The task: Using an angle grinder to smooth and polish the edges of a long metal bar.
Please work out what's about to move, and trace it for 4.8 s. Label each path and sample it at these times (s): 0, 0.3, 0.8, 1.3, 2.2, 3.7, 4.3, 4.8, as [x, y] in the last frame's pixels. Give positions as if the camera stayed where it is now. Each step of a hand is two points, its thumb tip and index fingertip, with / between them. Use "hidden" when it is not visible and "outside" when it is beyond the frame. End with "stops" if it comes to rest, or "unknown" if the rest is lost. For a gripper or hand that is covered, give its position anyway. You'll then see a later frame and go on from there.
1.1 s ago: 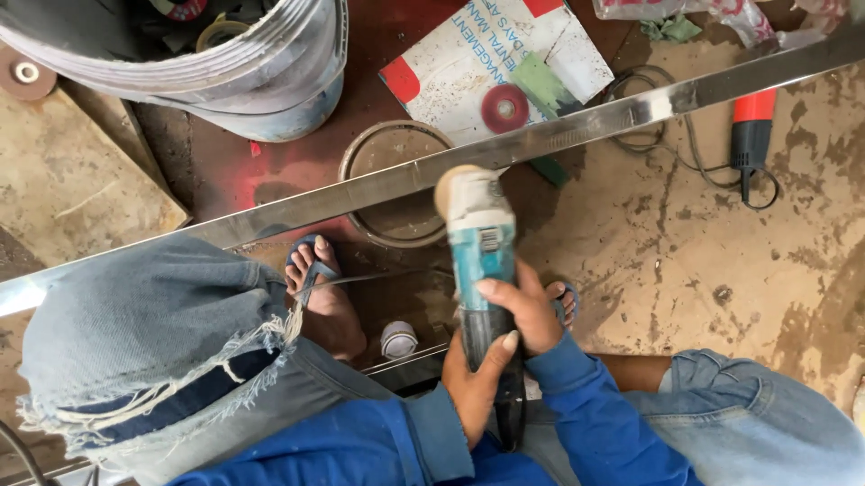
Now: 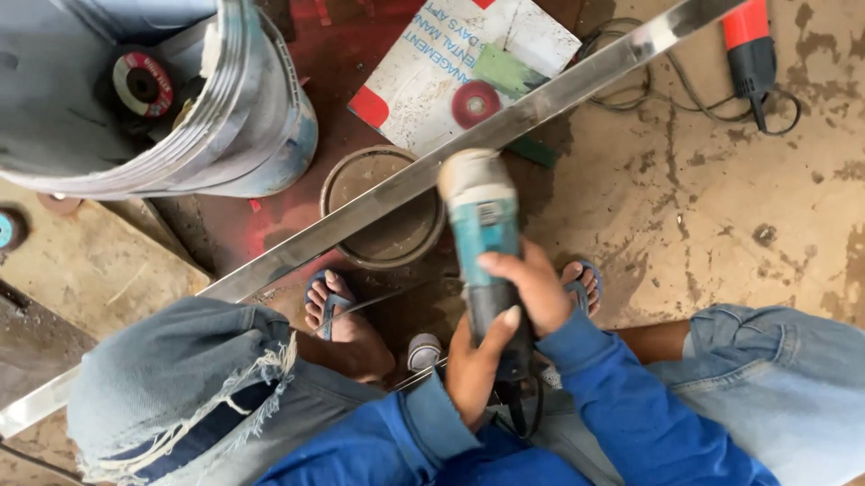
teal and black angle grinder: [488, 263] [438, 280] [477, 266] [455, 262] [462, 276] [447, 280] [468, 262] [579, 229]
left hand: [510, 314]/[509, 299] [473, 329]/[473, 314] [495, 318]/[494, 305] [478, 309]/[477, 297] [494, 328]/[488, 310] [482, 323]/[481, 310] [505, 306]/[496, 292] [587, 286]/[556, 280]
right hand: [479, 260]/[471, 250] [435, 295]/[423, 278] [466, 274]/[455, 265] [439, 270]/[431, 265] [456, 291]/[446, 275] [445, 288]/[433, 262] [467, 269]/[454, 249] [567, 227]/[556, 223]

